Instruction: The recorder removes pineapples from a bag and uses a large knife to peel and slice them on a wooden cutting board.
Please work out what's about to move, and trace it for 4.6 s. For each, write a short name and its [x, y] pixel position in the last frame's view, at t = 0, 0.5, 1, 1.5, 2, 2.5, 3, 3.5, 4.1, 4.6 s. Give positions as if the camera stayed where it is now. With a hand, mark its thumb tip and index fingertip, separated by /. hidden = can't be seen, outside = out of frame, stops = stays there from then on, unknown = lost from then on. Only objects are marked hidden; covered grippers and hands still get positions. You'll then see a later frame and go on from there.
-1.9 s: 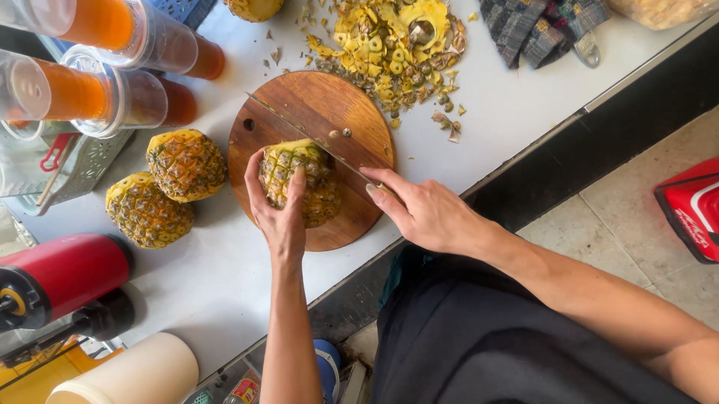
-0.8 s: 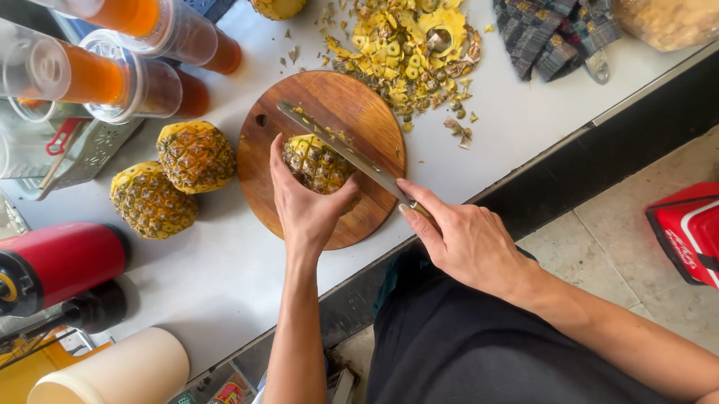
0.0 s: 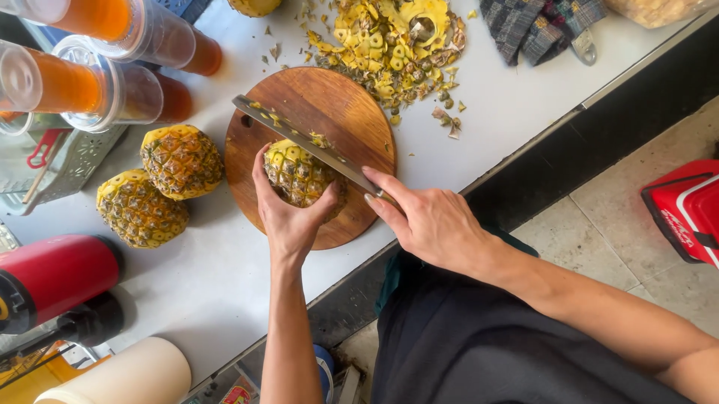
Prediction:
partly peeled pineapple: [303, 177] [291, 184] [288, 187] [293, 188] [249, 176] [313, 160] [313, 163] [301, 172] [295, 179] [290, 181]
large knife with wooden handle: [321, 155] [345, 179] [341, 179] [320, 154] [349, 150] [353, 153] [369, 165] [361, 175] [346, 177] [315, 156]
left hand: [343, 186]/[267, 145] [318, 192]/[261, 152] [318, 204]/[265, 150] [316, 212]/[273, 146] [283, 180]/[211, 151] [355, 159]/[278, 133] [347, 166]/[276, 137] [327, 170]/[261, 148] [313, 178]/[253, 157] [308, 182]/[251, 158]
right hand: [379, 204]/[365, 173] [404, 229]/[387, 201] [396, 227]/[380, 202] [359, 191]/[350, 180] [394, 194]/[388, 180] [405, 210]/[398, 182] [419, 220]/[407, 192] [414, 228]/[399, 199] [401, 230]/[388, 200] [368, 204]/[356, 178]

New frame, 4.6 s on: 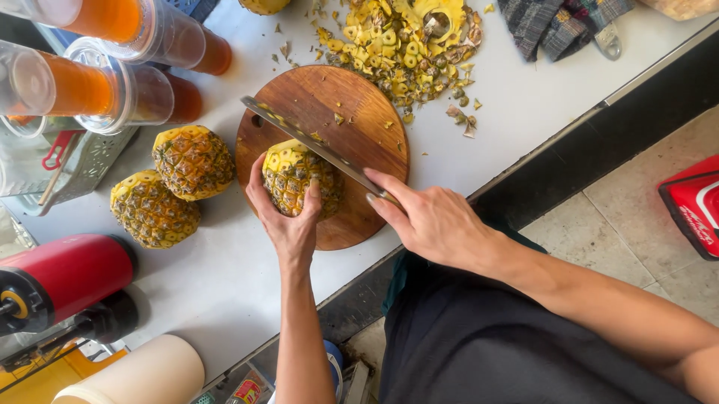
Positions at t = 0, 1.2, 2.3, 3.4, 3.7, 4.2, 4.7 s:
partly peeled pineapple: [301, 180] [276, 177] [317, 179] [313, 185] [288, 197] [287, 187] [310, 173]
large knife with wooden handle: [327, 155] [345, 168] [334, 155] [335, 150] [378, 138] [371, 165] [355, 174]
left hand: [319, 181]/[262, 156] [293, 165]/[238, 157] [352, 180]/[286, 146] [335, 206]/[286, 151] [274, 217]/[227, 197] [320, 202]/[230, 149] [344, 173]/[273, 148]
right hand: [381, 203]/[368, 176] [395, 215]/[385, 188] [393, 204]/[378, 164] [381, 187]/[369, 172] [417, 184]/[413, 174] [404, 211]/[396, 188] [409, 227]/[398, 196]

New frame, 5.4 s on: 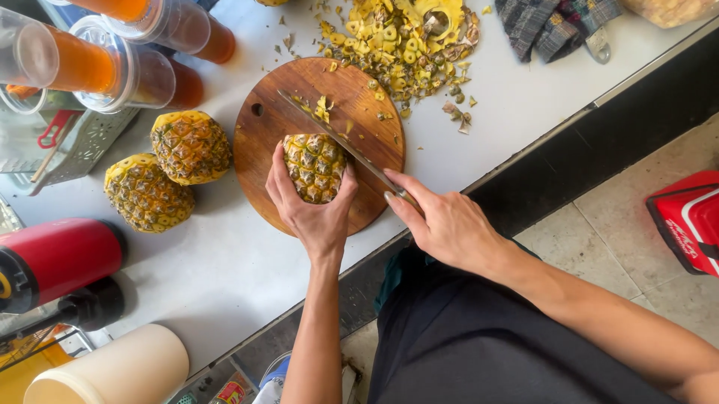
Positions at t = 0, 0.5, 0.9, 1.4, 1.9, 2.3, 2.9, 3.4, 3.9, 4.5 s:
partly peeled pineapple: [315, 168] [299, 172] [292, 175] [256, 181] [305, 162] [301, 169] [296, 174] [263, 180] [308, 156] [305, 160]
large knife with wooden handle: [351, 151] [353, 164] [357, 174] [363, 131] [356, 167] [352, 166] [345, 163] [358, 137] [350, 148] [356, 154]
left hand: [353, 167]/[274, 143] [326, 165]/[261, 147] [295, 177]/[254, 153] [288, 173]/[220, 148] [331, 155]/[264, 134] [329, 158]/[267, 143] [318, 165]/[265, 147] [234, 180]/[212, 157] [342, 154]/[275, 134] [337, 159]/[273, 137]
right hand: [398, 200]/[385, 175] [400, 212]/[385, 191] [404, 220]/[393, 205] [400, 173]/[398, 163] [407, 224]/[398, 191] [402, 217]/[390, 185] [387, 199]/[376, 181] [399, 178]/[398, 173] [400, 202]/[390, 169] [403, 204]/[391, 172]

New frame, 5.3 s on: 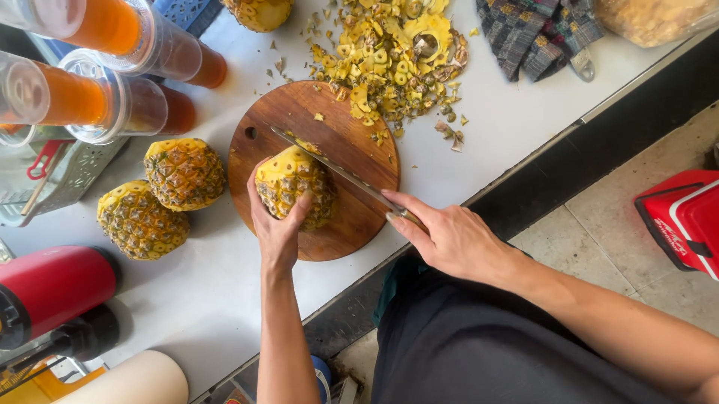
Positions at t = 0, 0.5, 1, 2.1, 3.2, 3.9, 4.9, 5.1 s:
partly peeled pineapple: [294, 187] [267, 181] [308, 170] [302, 178] [285, 187] [284, 189] [275, 205] [280, 209]
large knife with wooden handle: [348, 177] [383, 131] [349, 158] [356, 169] [335, 184] [334, 189] [309, 186] [310, 180]
left hand: [322, 197]/[271, 160] [238, 211]/[220, 165] [341, 158]/[278, 146] [328, 169]/[272, 150] [303, 169]/[253, 159] [300, 176]/[253, 163] [287, 212]/[242, 177] [288, 218]/[245, 177]
right hand: [398, 222]/[385, 198] [419, 180]/[410, 167] [400, 212]/[388, 180] [407, 220]/[393, 191] [388, 232]/[375, 197] [387, 234]/[371, 200] [356, 228]/[343, 206] [343, 215]/[337, 198]

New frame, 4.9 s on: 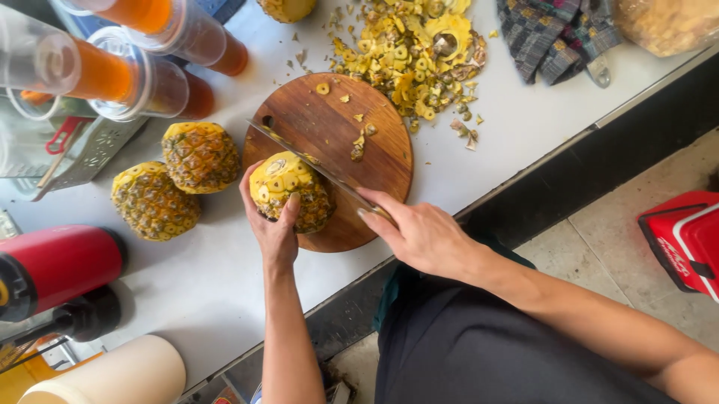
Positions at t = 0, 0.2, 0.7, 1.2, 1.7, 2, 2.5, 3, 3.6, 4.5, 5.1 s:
partly peeled pineapple: [291, 192] [296, 196] [252, 240] [226, 278] [233, 266] [231, 267] stops
large knife with wooden handle: [326, 174] [326, 169] [407, 72] [370, 88] [360, 118] [368, 115] [368, 115] [368, 115] [382, 103] [465, 22] [504, 88]
dark checkered cloth: [555, 35] [555, 35] [555, 35] [555, 35] [555, 35] outside outside [389, 139] [486, 125] [569, 51] [569, 51]
left hand: [303, 198]/[260, 163] [304, 205]/[263, 164] [216, 256]/[206, 214] [213, 260]/[182, 254] [261, 252]/[199, 225] [249, 244]/[187, 227] [325, 145]/[338, 145] [385, 176]/[411, 145] [405, 160]/[385, 146] [488, 128]/[484, 66] [470, 75]/[477, 32]
right hand: [371, 216]/[358, 196] [358, 205]/[352, 189] [436, 109]/[434, 104] [397, 118]/[401, 113] [414, 164]/[408, 117] [530, 17]/outside outside [416, 78]/[409, 67] [516, 72]/[500, 52] [497, 128]/[509, 131] [565, 173]/[562, 144]

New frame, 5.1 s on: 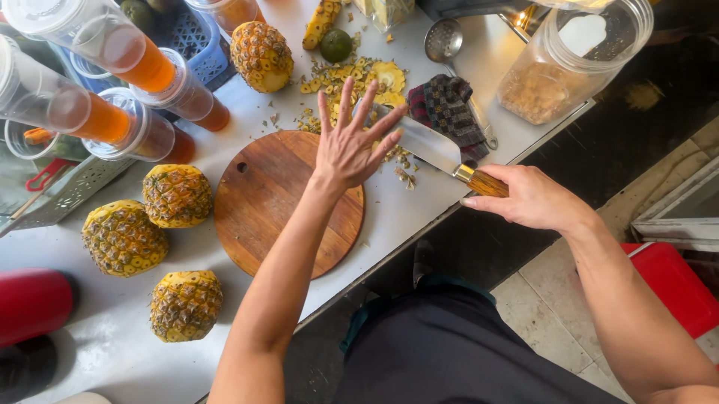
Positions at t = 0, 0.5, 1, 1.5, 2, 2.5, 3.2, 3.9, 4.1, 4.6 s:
large knife with wooden handle: [425, 145] [448, 115] [430, 99] [431, 93] [434, 111] [434, 108] [408, 106] [455, 153] [476, 128] [359, 171]
left hand: [398, 134]/[403, 106] [356, 111]/[349, 60] [450, 150]/[452, 111] [458, 135]/[442, 91] [412, 85]/[389, 53] [373, 73]/[349, 55] [276, 117]/[342, 90] [363, 83]/[364, 89] [361, 98]/[360, 97] [212, 254]/[215, 274]
right hand: [474, 206]/[472, 186] [495, 159]/[466, 172] [479, 140]/[451, 167] [481, 144]/[448, 167] [482, 155]/[447, 172] [487, 154]/[451, 173] [456, 147]/[440, 162] [513, 195]/[513, 165] [524, 193]/[531, 164] [416, 211]/[414, 187]

